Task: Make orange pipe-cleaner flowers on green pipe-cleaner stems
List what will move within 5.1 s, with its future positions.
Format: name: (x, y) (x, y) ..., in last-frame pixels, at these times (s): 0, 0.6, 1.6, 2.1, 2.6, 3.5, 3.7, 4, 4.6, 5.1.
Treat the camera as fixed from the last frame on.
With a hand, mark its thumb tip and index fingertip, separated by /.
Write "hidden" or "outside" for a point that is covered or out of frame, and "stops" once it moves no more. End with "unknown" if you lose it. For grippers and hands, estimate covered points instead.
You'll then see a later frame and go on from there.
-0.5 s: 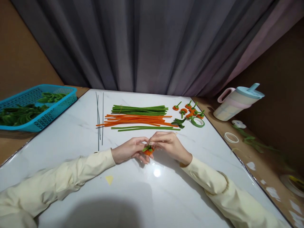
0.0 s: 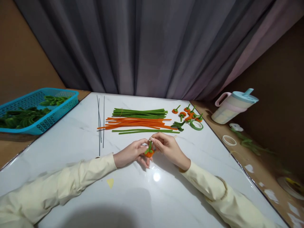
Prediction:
orange pipe-cleaner flower with green stem: (149, 152) (149, 151) (153, 152) (151, 150) (152, 152) (152, 153) (153, 158) (155, 160) (154, 156) (152, 153)
left hand: (153, 145)/(153, 148) (152, 145)/(153, 145) (153, 149)/(155, 150) (155, 153)/(155, 150) (154, 151)/(155, 154) (152, 154)/(150, 148) (150, 160)/(151, 156) (150, 166)/(149, 168) (154, 158)/(146, 156) (153, 154)/(146, 151)
right hand: (151, 139)/(151, 142) (150, 157)/(152, 158) (160, 153)/(155, 153) (159, 153)/(154, 152) (164, 149)/(154, 152) (161, 155)/(162, 157) (159, 158)/(159, 162) (156, 159)/(159, 163) (158, 154)/(159, 159) (161, 147)/(161, 153)

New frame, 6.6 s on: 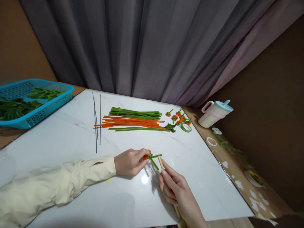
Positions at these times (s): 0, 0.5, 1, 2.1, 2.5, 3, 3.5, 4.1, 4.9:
orange pipe-cleaner flower with green stem: (147, 156) (147, 159) (148, 164) (151, 165) (151, 162) (149, 163) (148, 163) (153, 153) (151, 154)
thin wooden stick: (165, 173) (158, 180) (161, 180) (162, 176) (161, 170) (158, 164) (159, 164) (166, 158) (164, 160)
left hand: (147, 160)/(150, 157) (147, 165)/(151, 162) (148, 168)/(151, 166) (153, 164)/(150, 160) (153, 158)/(148, 157) (150, 160)/(147, 157) (148, 161)/(147, 158) (152, 149)/(159, 148) (153, 151)/(156, 156)
right hand: (162, 170)/(156, 159) (155, 170)/(150, 158) (158, 171)/(150, 160) (155, 168)/(149, 174) (155, 166)/(149, 162) (160, 173)/(149, 165) (161, 170)/(154, 175) (160, 158)/(153, 148) (163, 164)/(150, 156)

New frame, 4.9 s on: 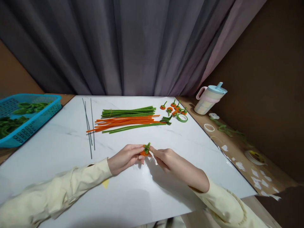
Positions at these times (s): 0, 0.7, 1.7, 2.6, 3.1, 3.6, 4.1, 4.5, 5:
orange pipe-cleaner flower with green stem: (145, 151) (144, 151) (141, 141) (145, 148) (146, 149) (146, 148) (146, 151) (146, 152) (146, 149)
left hand: (147, 147)/(151, 152) (145, 146)/(150, 150) (141, 141)/(145, 138) (144, 146)/(145, 143) (145, 147)/(145, 144) (146, 146)/(145, 143) (149, 150)/(149, 148) (149, 152)/(148, 151) (147, 148)/(146, 146)
right hand: (158, 159)/(145, 152) (161, 160)/(146, 154) (158, 156)/(152, 139) (153, 149)/(148, 147) (153, 149)/(149, 151) (154, 145)/(151, 149) (151, 148)/(151, 154) (150, 152)/(153, 158) (156, 150)/(150, 150)

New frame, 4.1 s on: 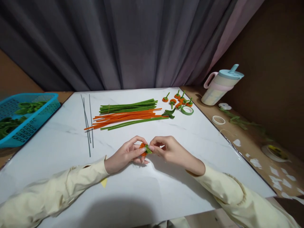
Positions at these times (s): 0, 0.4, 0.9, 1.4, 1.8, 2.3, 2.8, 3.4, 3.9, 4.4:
orange pipe-cleaner flower with green stem: (144, 149) (144, 150) (144, 147) (144, 148) (144, 149) (145, 148) (145, 149) (146, 154) (147, 146) (143, 157)
left hand: (147, 148)/(148, 146) (147, 151)/(146, 149) (144, 146)/(145, 143) (145, 146)/(145, 144) (146, 148)/(146, 147) (145, 152)/(151, 147) (139, 154)/(148, 153) (140, 158)/(148, 158) (146, 147)/(144, 150) (143, 152)/(138, 157)
right hand: (149, 146)/(150, 152) (149, 150)/(152, 156) (155, 149)/(148, 148) (151, 153)/(149, 151) (155, 148)/(152, 154) (157, 150)/(151, 155) (158, 155)/(149, 156) (150, 150)/(152, 155) (158, 155)/(149, 156) (152, 155)/(147, 159)

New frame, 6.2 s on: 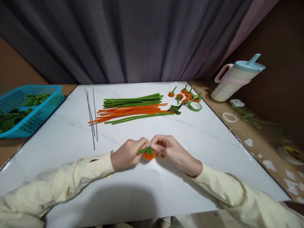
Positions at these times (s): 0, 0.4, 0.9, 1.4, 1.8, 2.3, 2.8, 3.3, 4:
orange pipe-cleaner flower with green stem: (149, 154) (150, 149) (148, 141) (151, 143) (150, 142) (152, 146) (148, 148) (150, 147) (151, 152)
left hand: (145, 148)/(145, 151) (152, 139)/(157, 146) (152, 137)/(153, 137) (152, 141)/(152, 143) (151, 146)/(155, 144) (151, 146)/(156, 141) (152, 141)/(154, 146) (153, 143)/(155, 144) (152, 156)/(152, 147)
right hand: (148, 145)/(154, 149) (153, 139)/(156, 145) (152, 146)/(153, 148) (152, 146)/(150, 147) (157, 148)/(156, 152) (160, 148)/(160, 155) (154, 145)/(156, 152) (157, 147)/(154, 149) (156, 152)/(158, 160)

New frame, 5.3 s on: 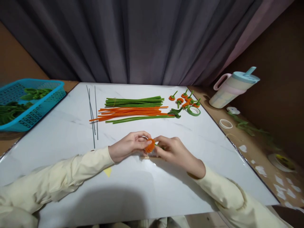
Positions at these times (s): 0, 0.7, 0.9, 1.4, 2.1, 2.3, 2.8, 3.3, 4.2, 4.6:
orange pipe-cleaner flower with green stem: (150, 146) (155, 176) (156, 184) (154, 168) (152, 158) (151, 163) (150, 159) (149, 155) (149, 152) (151, 141)
left hand: (153, 145)/(151, 142) (158, 179)/(154, 180) (161, 186)/(155, 189) (156, 165)/(157, 169) (157, 157)/(154, 155) (156, 162)/(153, 159) (157, 157)/(152, 156) (155, 152)/(153, 152) (153, 149)/(153, 148) (149, 138)/(154, 138)
right hand: (155, 148)/(153, 151) (169, 182)/(167, 188) (169, 194)/(166, 194) (164, 168)/(167, 178) (158, 156)/(155, 164) (158, 161)/(158, 172) (159, 160)/(165, 171) (157, 155)/(160, 164) (154, 154)/(154, 158) (152, 146)/(151, 140)

